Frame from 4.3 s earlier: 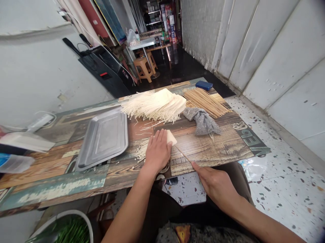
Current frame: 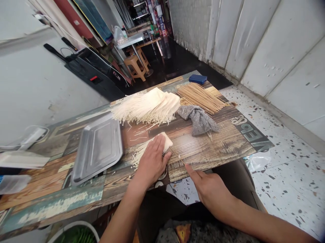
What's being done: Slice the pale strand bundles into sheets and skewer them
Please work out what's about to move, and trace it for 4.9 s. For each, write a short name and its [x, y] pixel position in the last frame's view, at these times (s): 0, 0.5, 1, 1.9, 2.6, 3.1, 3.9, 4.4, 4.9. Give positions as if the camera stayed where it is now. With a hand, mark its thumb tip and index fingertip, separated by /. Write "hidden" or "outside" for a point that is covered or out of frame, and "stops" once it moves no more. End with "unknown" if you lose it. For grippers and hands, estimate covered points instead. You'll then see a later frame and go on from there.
pale enoki mushroom sheet: [153, 147] [153, 136] [151, 137] [152, 150] [149, 151] [150, 151] stops
bamboo skewer: [179, 160] [160, 159] [127, 157] hidden [182, 163] [182, 163] [180, 161] [179, 160] [176, 159]
left hand: [170, 153]/[166, 137] [149, 144]/[147, 135] [146, 143]/[147, 142] [163, 152]/[164, 138] stops
right hand: [199, 181]/[185, 166] [138, 214]/[134, 207] [85, 237]/[101, 233] unknown

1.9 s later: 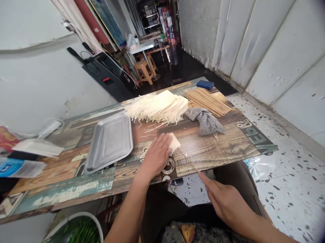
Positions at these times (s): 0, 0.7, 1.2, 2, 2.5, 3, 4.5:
pale enoki mushroom sheet: [161, 146] [159, 147] [160, 146] [160, 145] [160, 145] [160, 145] [105, 158]
bamboo skewer: hidden [188, 161] [187, 161] [186, 159] [184, 158] [181, 157] hidden
left hand: [170, 149]/[172, 137] [171, 149]/[173, 137] [171, 148]/[173, 137] [171, 148]/[172, 137] [170, 148]/[172, 137] [170, 147]/[172, 137] [97, 164]/[104, 148]

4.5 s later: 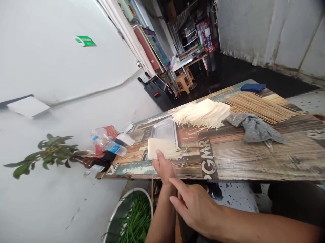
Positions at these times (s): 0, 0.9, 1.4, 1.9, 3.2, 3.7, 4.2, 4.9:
pale enoki mushroom sheet: [162, 149] [162, 129] [159, 132] stops
pale enoki mushroom sheet: hidden hidden hidden hidden [202, 108] [183, 108] [186, 130] [209, 148]
bamboo skewer: hidden hidden hidden hidden [261, 143] [250, 150] [239, 156] [266, 179]
left hand: [158, 152]/[161, 143] [164, 131]/[166, 128] [195, 115]/[194, 108] [210, 113]/[208, 110] [207, 107]/[205, 107] [183, 107]/[185, 105] [189, 136]/[189, 127] [222, 155]/[224, 139]
right hand: [175, 197]/[169, 181] [256, 131]/[247, 130] [266, 112]/[262, 109] [266, 111]/[263, 109] [287, 164]/[289, 178] unknown

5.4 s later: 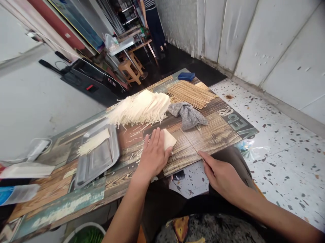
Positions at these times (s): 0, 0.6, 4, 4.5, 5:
bamboo skewer: [192, 145] [189, 155] hidden hidden [184, 155]
right hand: [206, 163]/[198, 151] [216, 179]/[203, 167] unknown

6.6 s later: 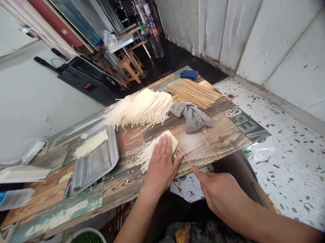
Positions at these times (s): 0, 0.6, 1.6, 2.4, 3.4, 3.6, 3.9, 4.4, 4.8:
pale enoki mushroom sheet: [157, 147] [157, 147] [157, 146] [157, 145] [157, 146] [157, 146] [158, 145] [113, 160] [31, 167]
bamboo skewer: [183, 155] [182, 154] [180, 152] [178, 149] [176, 148] [176, 148] [176, 146] [116, 180] [76, 201]
left hand: [181, 155]/[172, 137] [181, 155]/[171, 137] [179, 151]/[168, 135] [180, 152]/[168, 135] [178, 151]/[169, 135] [176, 150]/[169, 135] [174, 150]/[164, 131] [105, 178]/[87, 156] [4, 178]/outside
right hand: [207, 187]/[189, 166] [202, 180]/[187, 162] [199, 178]/[186, 159] [195, 173]/[182, 156] [190, 167]/[183, 159] [186, 162]/[182, 158] [184, 156]/[181, 156] [139, 198]/[127, 181] [149, 193]/[140, 174]

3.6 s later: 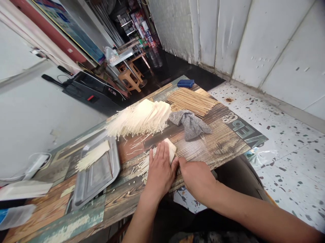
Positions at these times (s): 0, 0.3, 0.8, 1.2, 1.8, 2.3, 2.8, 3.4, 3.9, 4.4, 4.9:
pale enoki mushroom sheet: [157, 155] [157, 155] [114, 174] [34, 185] [90, 156] [83, 154] [83, 161] stops
bamboo skewer: [176, 156] [175, 154] [125, 182] [92, 204] [117, 163] [113, 162] hidden hidden hidden hidden hidden
pale enoki mushroom sheet: hidden hidden hidden hidden hidden hidden hidden [142, 111] [141, 109] [135, 107] [109, 122]
left hand: [176, 158]/[168, 144] [174, 159]/[163, 141] [106, 192]/[90, 170] [12, 196]/[1, 173] [100, 149]/[103, 144] [107, 132]/[104, 126] [153, 113]/[145, 105] [148, 105]/[151, 101] [144, 106]/[151, 105] [139, 93]/[142, 106] [92, 92]/[112, 106]
right hand: [187, 170]/[182, 167] [184, 165]/[181, 165] [140, 211]/[128, 193] [150, 205]/[141, 186] [197, 145]/[190, 138] [194, 102]/[198, 98] [197, 99]/[199, 99] [213, 139]/[209, 141] stops

